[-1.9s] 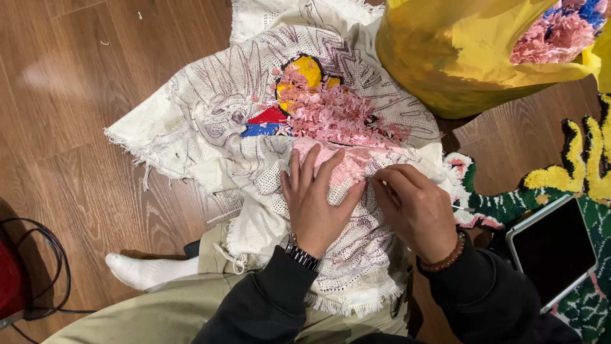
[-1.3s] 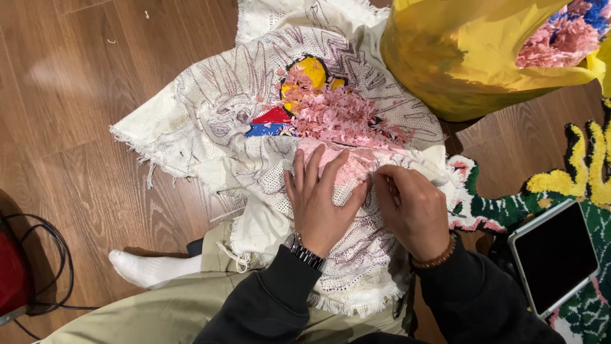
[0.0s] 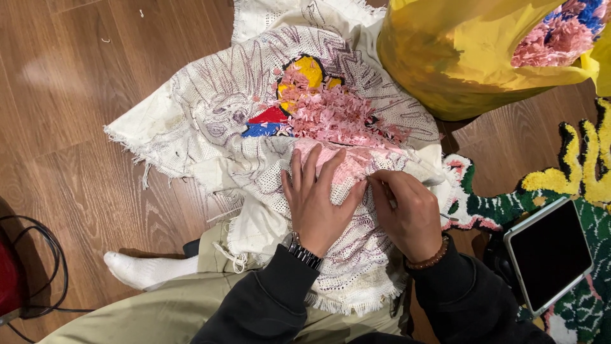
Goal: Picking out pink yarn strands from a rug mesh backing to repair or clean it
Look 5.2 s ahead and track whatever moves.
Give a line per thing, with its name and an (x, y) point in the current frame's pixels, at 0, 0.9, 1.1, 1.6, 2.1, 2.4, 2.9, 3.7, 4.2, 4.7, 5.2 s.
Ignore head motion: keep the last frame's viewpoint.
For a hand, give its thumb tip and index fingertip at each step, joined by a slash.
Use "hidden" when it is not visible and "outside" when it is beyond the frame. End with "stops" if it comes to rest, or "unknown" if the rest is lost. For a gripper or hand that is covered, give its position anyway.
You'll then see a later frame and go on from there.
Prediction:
left hand: (365, 183)/(343, 152) (364, 184)/(343, 152) (364, 184)/(344, 151) (364, 184)/(344, 152) (368, 184)/(344, 153) (369, 188)/(344, 152) (359, 196)/(344, 151) (373, 196)/(345, 152) (368, 197)/(343, 151) (374, 198)/(344, 152) (374, 197)/(342, 152)
right hand: (376, 179)/(371, 178) (378, 185)/(373, 181) (377, 182)/(372, 179) (375, 181)/(371, 177) (379, 179)/(375, 176) (387, 173)/(383, 170) (372, 183)/(364, 178) (382, 136)/(381, 132) (369, 181)/(359, 168) (373, 175)/(372, 175) (386, 152)/(382, 152)

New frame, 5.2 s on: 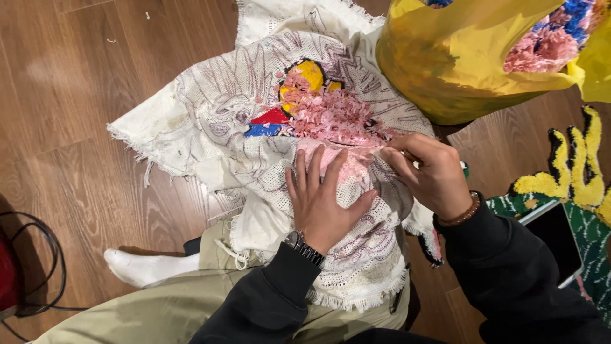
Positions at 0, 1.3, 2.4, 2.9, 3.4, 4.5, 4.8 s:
left hand: (376, 195)/(345, 151) (374, 183)/(352, 150) (375, 179)/(352, 151) (376, 182)/(350, 151) (374, 181)/(351, 152) (373, 185)/(352, 151) (373, 186)/(352, 151)
right hand: (388, 151)/(385, 151) (383, 184)/(381, 185) (379, 186)/(381, 187) (387, 175)/(387, 175) (380, 186)/(381, 187) (381, 175)/(379, 174) (384, 174)/(380, 174)

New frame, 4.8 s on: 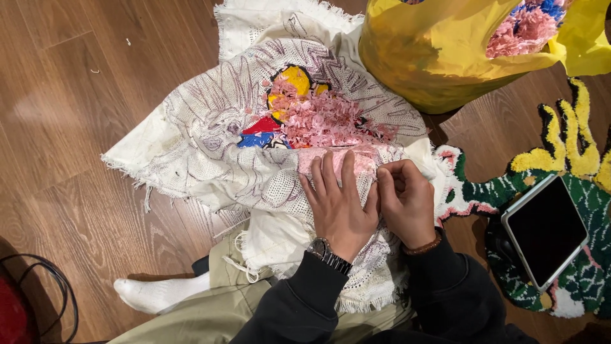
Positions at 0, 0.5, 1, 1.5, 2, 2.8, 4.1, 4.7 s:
left hand: (374, 185)/(349, 152) (374, 185)/(350, 153) (374, 185)/(350, 153) (371, 193)/(352, 155) (373, 190)/(352, 154) (373, 191)/(353, 158) (376, 197)/(354, 160) (376, 188)/(352, 156)
right hand: (383, 171)/(379, 172) (381, 175)/(381, 174) (391, 166)/(388, 167) (377, 174)/(379, 167) (381, 169)/(378, 168) (380, 170)/(378, 170) (394, 124)/(397, 98) (388, 183)/(384, 177)

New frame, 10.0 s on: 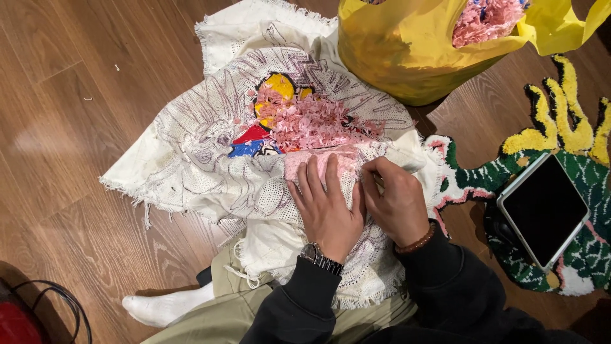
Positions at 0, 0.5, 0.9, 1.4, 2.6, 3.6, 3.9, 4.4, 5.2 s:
right hand: (365, 175)/(361, 171) (368, 177)/(364, 174) (367, 176)/(361, 172) (370, 171)/(367, 168) (366, 167)/(360, 166) (370, 174)/(356, 163) (369, 175)/(352, 160) (370, 169)/(364, 167) (369, 173)/(364, 170)

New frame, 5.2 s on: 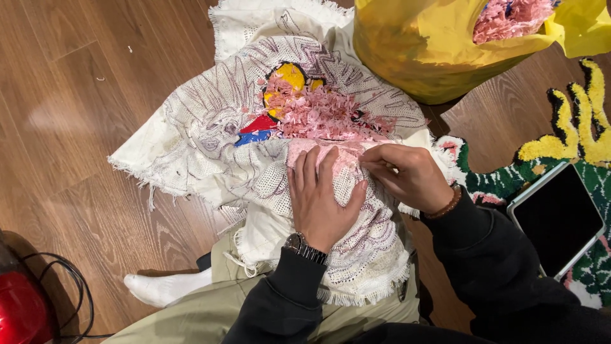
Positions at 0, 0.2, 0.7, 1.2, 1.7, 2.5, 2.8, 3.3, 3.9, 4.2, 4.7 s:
left hand: (363, 183)/(336, 150) (364, 183)/(337, 149) (362, 185)/(337, 149) (362, 184)/(335, 149) (360, 183)/(333, 149) (363, 186)/(337, 149) (365, 186)/(338, 149) (365, 188)/(340, 148) (366, 192)/(362, 175) (363, 192)/(360, 172) (354, 168)/(335, 145)
right hand: (369, 168)/(364, 165) (369, 170)/(367, 167) (373, 171)/(372, 169) (378, 158)/(378, 148) (364, 168)/(358, 163) (368, 170)/(367, 169) (368, 171)/(368, 169) (386, 156)/(386, 150) (383, 130)/(386, 110) (386, 148)/(381, 142) (372, 154)/(368, 153)

